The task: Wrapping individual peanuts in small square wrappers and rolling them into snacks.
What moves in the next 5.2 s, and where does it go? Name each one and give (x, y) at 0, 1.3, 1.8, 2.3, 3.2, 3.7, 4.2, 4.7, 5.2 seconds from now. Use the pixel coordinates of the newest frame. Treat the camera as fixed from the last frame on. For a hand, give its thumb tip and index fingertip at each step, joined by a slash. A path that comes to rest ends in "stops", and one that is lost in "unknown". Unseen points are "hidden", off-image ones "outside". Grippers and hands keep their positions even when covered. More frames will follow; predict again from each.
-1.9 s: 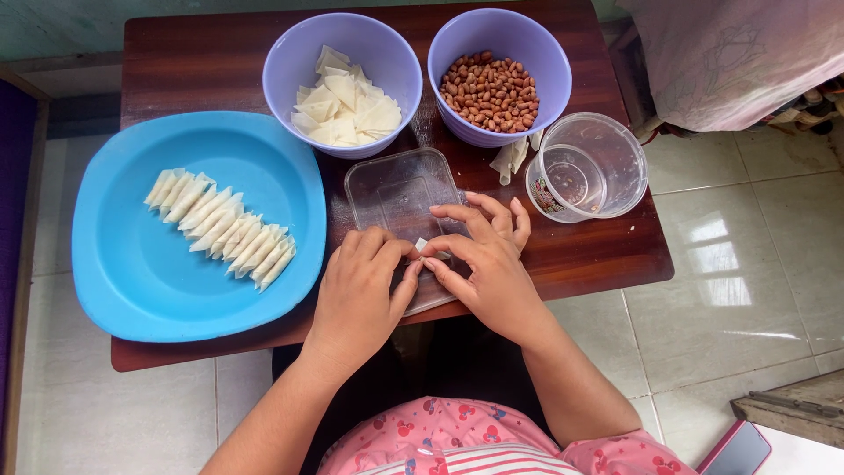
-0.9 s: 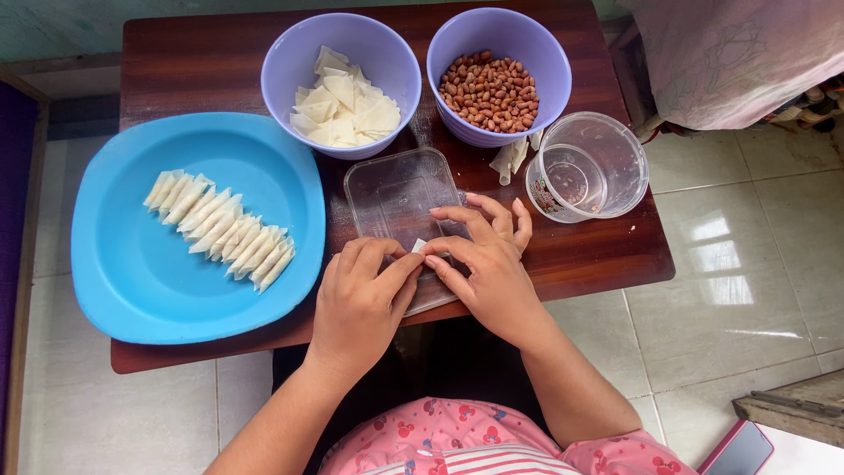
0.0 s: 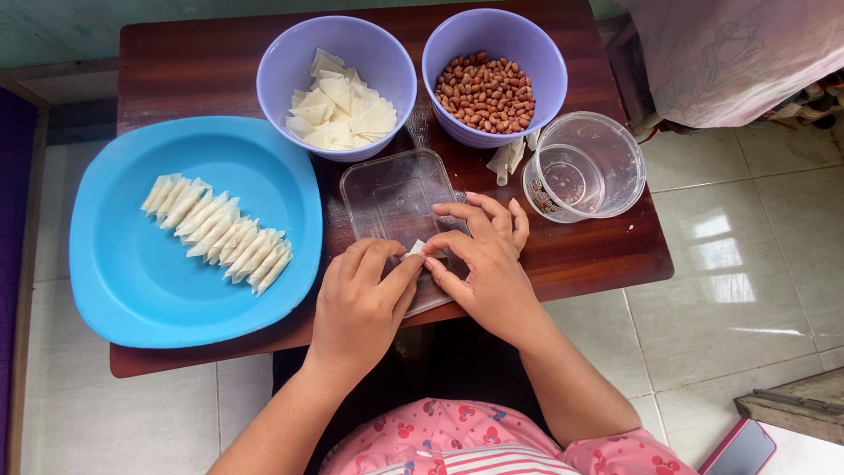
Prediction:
right hand: (425, 262)/(427, 254) (509, 249)/(483, 242) (453, 252)/(424, 251) (451, 256)/(420, 247) (422, 256)/(427, 249) (424, 250)/(425, 242) stops

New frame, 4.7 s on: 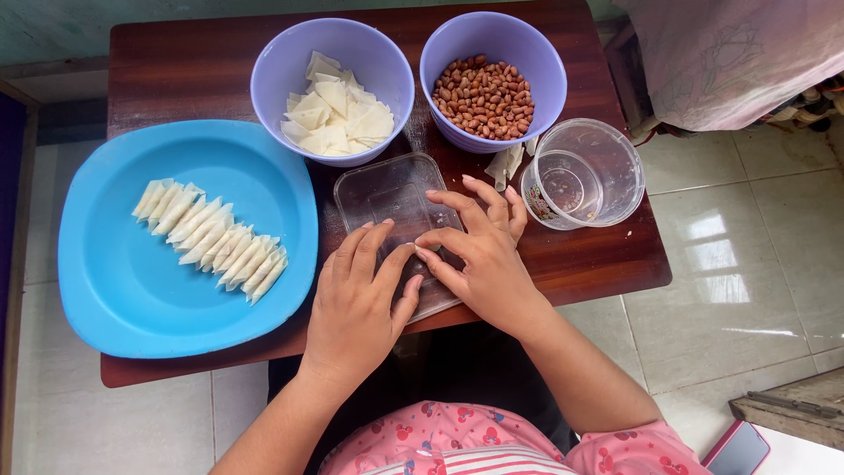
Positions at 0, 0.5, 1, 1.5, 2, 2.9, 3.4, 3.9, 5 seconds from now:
white square wrapper rolled into a snack: (417, 248) (418, 247) (420, 246) (423, 246) (418, 263) (415, 273) (414, 276) (393, 288) (151, 216)
left hand: (417, 278)/(409, 253) (417, 279)/(413, 249) (419, 278)/(413, 250) (418, 277)/(410, 251) (415, 281)/(407, 240) (416, 280)/(409, 268) (415, 279)/(409, 269) (390, 296)/(387, 280) (151, 224)/(152, 209)
right hand: (419, 252)/(422, 247) (420, 252)/(420, 244) (420, 259)/(422, 238) (419, 256)/(422, 242) (422, 269)/(423, 260) (424, 280)/(414, 268) (422, 278)/(416, 271) (408, 290)/(399, 284) (158, 210)/(148, 208)

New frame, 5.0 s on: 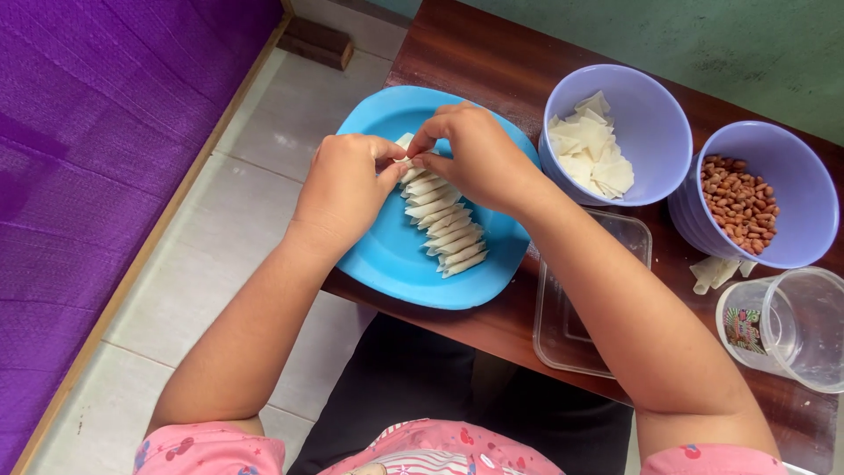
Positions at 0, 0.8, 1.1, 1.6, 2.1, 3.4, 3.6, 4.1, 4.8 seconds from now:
white square wrapper rolled into a snack: (406, 162) (417, 167) (426, 159) hidden hidden hidden hidden hidden hidden
white square wrapper: hidden hidden hidden hidden hidden (633, 134) (644, 128) (651, 129) (608, 318)
left hand: (398, 167)/(403, 156) (410, 170)/(412, 165) (407, 167)/(408, 155) (582, 166)/(573, 159) (592, 158)/(579, 158) (623, 115)/(631, 123) (628, 112)/(632, 116) (657, 134)/(648, 144) (598, 318)/(592, 316)
right hand: (420, 162)/(414, 156) (422, 164)/(420, 159) (443, 162)/(433, 154) (656, 176)/(633, 167) (631, 159)/(622, 145) (665, 140)/(669, 106) (673, 137)/(678, 100) (666, 140)/(659, 134) (626, 330)/(627, 336)

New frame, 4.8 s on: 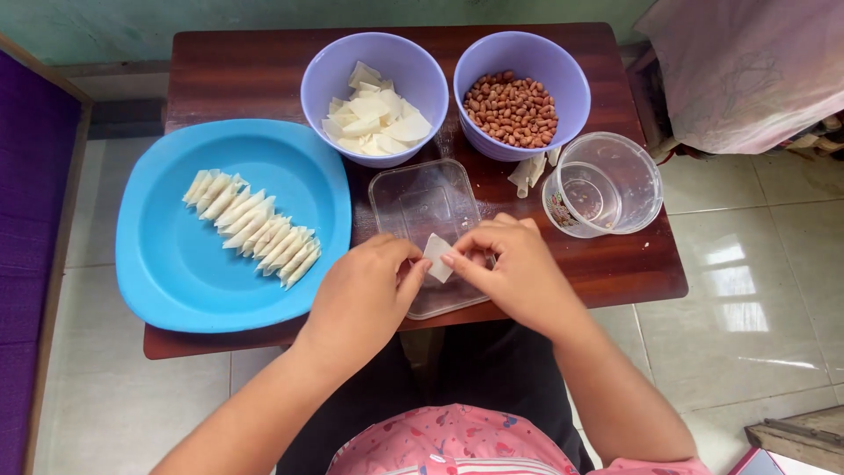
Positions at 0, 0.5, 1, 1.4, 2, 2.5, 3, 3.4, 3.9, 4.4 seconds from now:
left hand: (421, 262)/(422, 262) (427, 266)/(434, 250) (419, 282)/(438, 258) (418, 286)/(432, 257) (476, 200)/(477, 189) (467, 96)/(476, 103) (467, 91)/(472, 109) (464, 97)/(469, 100) (492, 214)/(487, 202) (434, 289)/(434, 270)
right hand: (446, 262)/(449, 266) (455, 260)/(447, 249) (458, 279)/(454, 259) (449, 281)/(447, 265) (525, 220)/(520, 199) (516, 97)/(522, 113) (512, 95)/(518, 107) (502, 105)/(508, 102) (521, 200)/(526, 190) (448, 277)/(446, 269)

